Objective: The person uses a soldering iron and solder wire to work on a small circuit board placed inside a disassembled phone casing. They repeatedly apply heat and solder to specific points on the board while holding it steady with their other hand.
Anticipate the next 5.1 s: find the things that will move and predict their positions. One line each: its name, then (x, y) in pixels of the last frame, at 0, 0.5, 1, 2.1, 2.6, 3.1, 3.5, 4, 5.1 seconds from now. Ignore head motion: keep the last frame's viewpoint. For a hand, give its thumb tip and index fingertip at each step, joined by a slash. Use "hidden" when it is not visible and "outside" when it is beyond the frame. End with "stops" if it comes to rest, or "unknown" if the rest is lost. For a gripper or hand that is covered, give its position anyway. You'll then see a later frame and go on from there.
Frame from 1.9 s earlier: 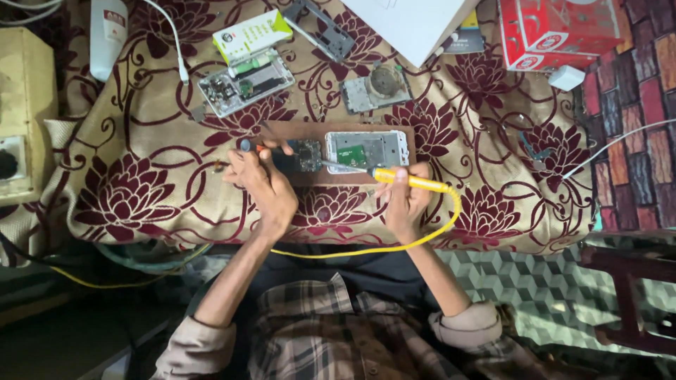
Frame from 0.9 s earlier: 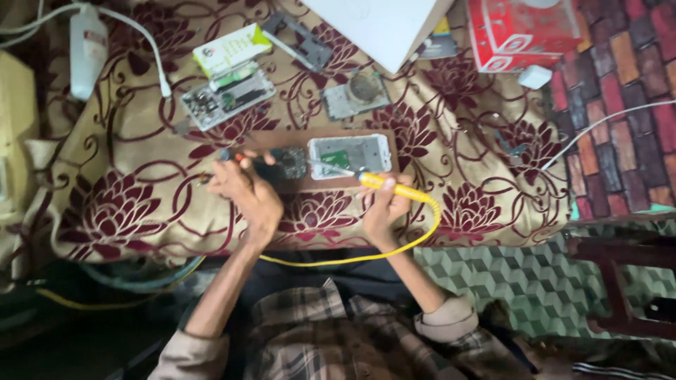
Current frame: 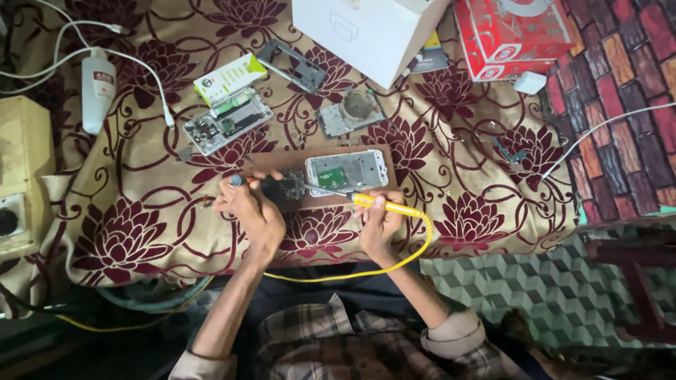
yellow soldering iron: (369, 201) (365, 207) (360, 204) (370, 193) (402, 170) (404, 116) (405, 117) (391, 121) (434, 197)
small screwdriver with blue-grey cap: (242, 180) (235, 180) (230, 181) (228, 183) (215, 194) (282, 220) (270, 211) (265, 211) (303, 179)
left hand: (258, 196)/(261, 184) (251, 192)/(254, 189) (244, 188)/(249, 185) (244, 192)/(244, 187) (232, 194)/(237, 189) (296, 221)/(299, 214) (282, 212)/(289, 208) (275, 213)/(284, 207) (307, 192)/(314, 180)
right hand: (379, 199)/(374, 198) (376, 206)/(371, 205) (368, 194)/(367, 201) (383, 184)/(377, 191) (421, 172)/(405, 164) (408, 116)/(401, 120) (407, 114)/(403, 118) (394, 116)/(390, 119) (456, 201)/(435, 191)

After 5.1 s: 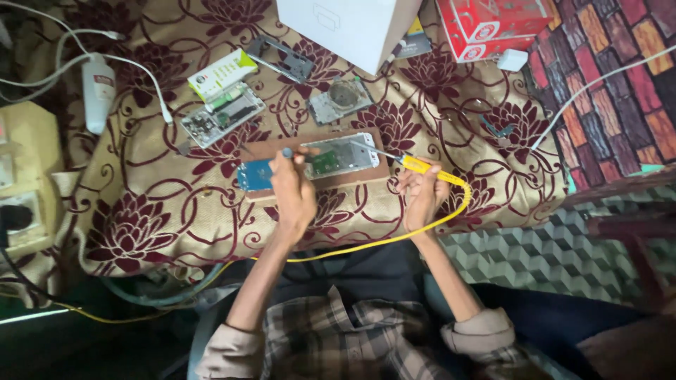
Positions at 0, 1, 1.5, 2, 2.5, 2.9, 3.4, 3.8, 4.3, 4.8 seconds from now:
yellow soldering iron: (417, 166) (417, 175) (415, 178) (390, 191) (361, 178) (345, 179) (335, 171) (327, 167) (317, 157) (306, 126)
small screwdriver with blue-grey cap: (292, 153) (308, 159) (302, 156) (239, 166) (242, 174) stops
left hand: (295, 165)/(301, 153) (306, 175)/(317, 156) (301, 179)/(311, 158) (249, 167)/(256, 161) (251, 179)/(258, 170) (248, 183)/(253, 176) (242, 184)/(247, 176) (244, 180)/(249, 177) stops
right hand: (437, 167)/(418, 161) (439, 177)/(418, 169) (438, 177)/(417, 172) (411, 181)/(390, 183) (375, 163)/(364, 173) (355, 165)/(350, 174) (344, 157)/(340, 168) (333, 153)/(339, 165) (308, 151)/(323, 159) (290, 129)/(300, 126)

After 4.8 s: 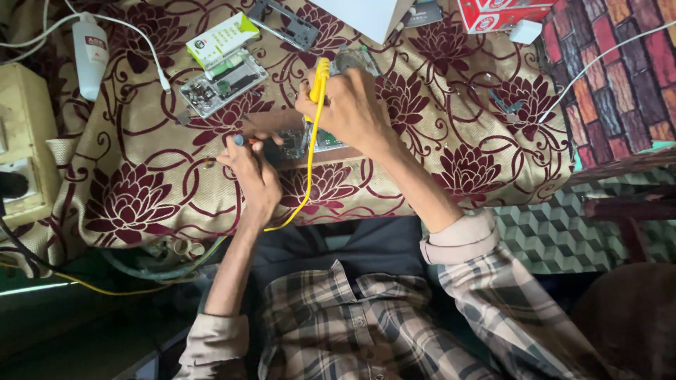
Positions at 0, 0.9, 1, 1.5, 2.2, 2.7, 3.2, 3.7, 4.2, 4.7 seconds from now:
yellow soldering iron: (318, 89) (332, 102) (335, 104) (341, 109) (347, 99) (363, 97) (371, 88) (348, 86) (351, 98) (357, 100)
small screwdriver with blue-grey cap: (245, 140) (246, 141) (248, 141) (252, 139) (326, 255) (520, 292) hidden hidden hidden hidden
folded yellow-green banknote: hidden hidden hidden (577, 280) (577, 280) (571, 293) hidden hidden hidden hidden
left hand: (256, 145)/(261, 140) (256, 144)/(263, 136) (258, 141)/(265, 134) (265, 131)/(270, 128) (341, 259)/(346, 260) (542, 319)/(522, 270) (443, 314)/(450, 285) (398, 240)/(386, 219) (375, 243)/(362, 225) (362, 239)/(348, 223)
right hand: (301, 91)/(312, 89) (314, 103)/(322, 102) (313, 106)/(326, 106) (323, 111)/(322, 98) (326, 100)/(331, 99) (560, 289)/(543, 289) (349, 99)/(342, 82) (332, 88)/(339, 102) (334, 96)/(350, 107) (335, 100)/(348, 111)

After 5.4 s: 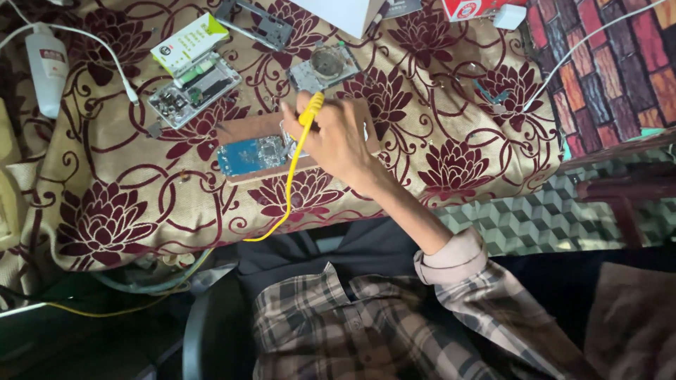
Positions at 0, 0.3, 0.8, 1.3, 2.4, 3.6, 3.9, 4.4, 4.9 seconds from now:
yellow soldering iron: (307, 115) (305, 113) (307, 118) (299, 118) (315, 113) (478, 124) (496, 121) (407, 143) (393, 140)
small screwdriver with blue-grey cap: hidden hidden (209, 153) (201, 148) (200, 155) (330, 261) (322, 269) (255, 167) (264, 133)
left hand: (302, 300)/(288, 279) (211, 354)/(197, 324) (185, 120)/(179, 116) (200, 120)/(182, 102) (206, 148)/(220, 152) (312, 276)/(325, 260) (322, 291)/(334, 274) (260, 164)/(276, 161) (271, 129)/(280, 132)
right hand: (286, 115)/(303, 125) (279, 112)/(291, 119) (282, 112)/(300, 123) (282, 127)/(293, 131) (308, 108)/(311, 119) (474, 133)/(494, 112) (485, 133)/(507, 112) (420, 140)/(408, 133) (410, 133)/(397, 132)

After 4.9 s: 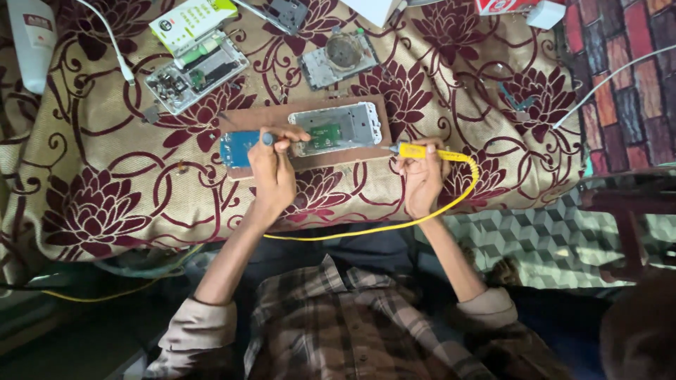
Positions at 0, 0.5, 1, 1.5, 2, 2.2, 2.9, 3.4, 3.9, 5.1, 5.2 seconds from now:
yellow soldering iron: (414, 152) (393, 155) (389, 157) (387, 156) (389, 156) (387, 157) (390, 160) (420, 151) (386, 160) (414, 156) (429, 139)
left hand: (282, 136)/(291, 138) (272, 128)/(286, 134) (276, 139)/(288, 143) (283, 142)/(293, 147) (282, 146)/(295, 146) (283, 146)/(294, 148) (281, 148)/(292, 153) (280, 146)/(293, 147) (268, 145)/(283, 147) (280, 150)/(290, 148) (284, 150)/(294, 147)
right hand: (434, 147)/(419, 144) (409, 151)/(398, 147) (404, 154)/(394, 151) (403, 153)/(392, 151) (406, 153)/(395, 151) (402, 154)/(393, 150) (402, 157)/(396, 156) (437, 146)/(425, 149) (401, 160)/(395, 152) (426, 161)/(425, 157) (445, 144)/(439, 146)

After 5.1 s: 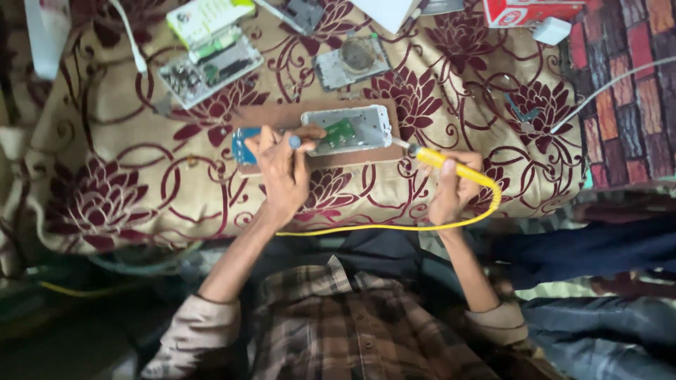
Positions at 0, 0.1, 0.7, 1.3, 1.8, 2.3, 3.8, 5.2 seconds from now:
yellow soldering iron: (433, 158) (448, 142) (451, 132) (451, 125) (419, 77) (407, 70) (401, 72) (397, 145)
small screwdriver with blue-grey cap: (300, 141) (302, 142) (337, 123) (314, 121) (294, 137) (290, 137) (290, 137) (289, 129)
left hand: (301, 146)/(311, 145) (305, 146)/(315, 143) (334, 134)/(349, 127) (316, 118)/(325, 125) (297, 145)/(306, 146) (293, 140)/(305, 143) (292, 141)/(308, 138) (291, 135)/(302, 132)
right hand: (445, 163)/(443, 160) (464, 148)/(457, 149) (474, 132)/(457, 131) (468, 129)/(454, 127) (431, 67)/(425, 73) (415, 61)/(413, 71) (408, 66)/(407, 77) (421, 139)/(408, 140)

